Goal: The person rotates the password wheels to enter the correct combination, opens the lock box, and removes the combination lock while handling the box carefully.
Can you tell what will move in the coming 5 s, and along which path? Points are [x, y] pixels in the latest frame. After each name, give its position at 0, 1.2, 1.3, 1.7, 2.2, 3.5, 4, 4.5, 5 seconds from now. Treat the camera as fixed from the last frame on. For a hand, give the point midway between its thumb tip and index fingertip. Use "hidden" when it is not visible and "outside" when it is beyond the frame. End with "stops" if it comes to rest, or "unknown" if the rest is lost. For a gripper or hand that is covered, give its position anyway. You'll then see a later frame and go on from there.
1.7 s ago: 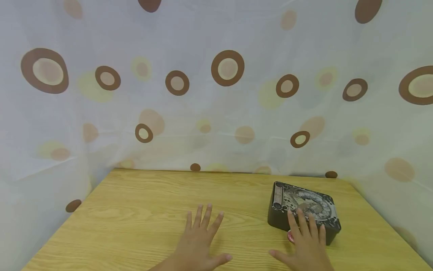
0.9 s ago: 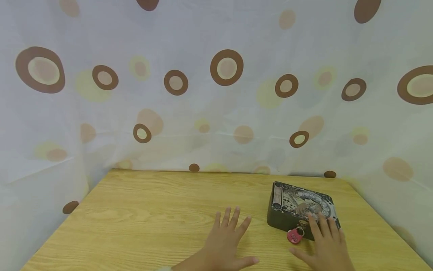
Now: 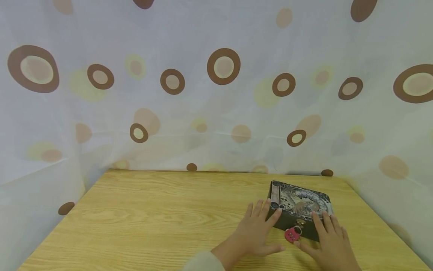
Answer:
black illustrated tin box: [301, 205] [302, 205] [302, 206] [300, 205] [295, 205] [281, 203] [274, 202] [266, 200] [260, 200]
pink combination padlock: [292, 235] [292, 235] [292, 235] [292, 236] [289, 236] [282, 234] [276, 234] [270, 232] [263, 230]

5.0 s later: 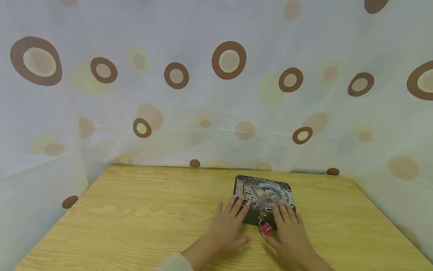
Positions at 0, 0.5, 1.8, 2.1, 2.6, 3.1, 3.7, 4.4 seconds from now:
black illustrated tin box: [264, 198] [256, 197] [243, 197] [240, 197] [235, 198] stops
pink combination padlock: [267, 229] [260, 228] [247, 228] [245, 228] [240, 229] stops
right hand: [271, 217] [264, 215] [251, 216] unknown

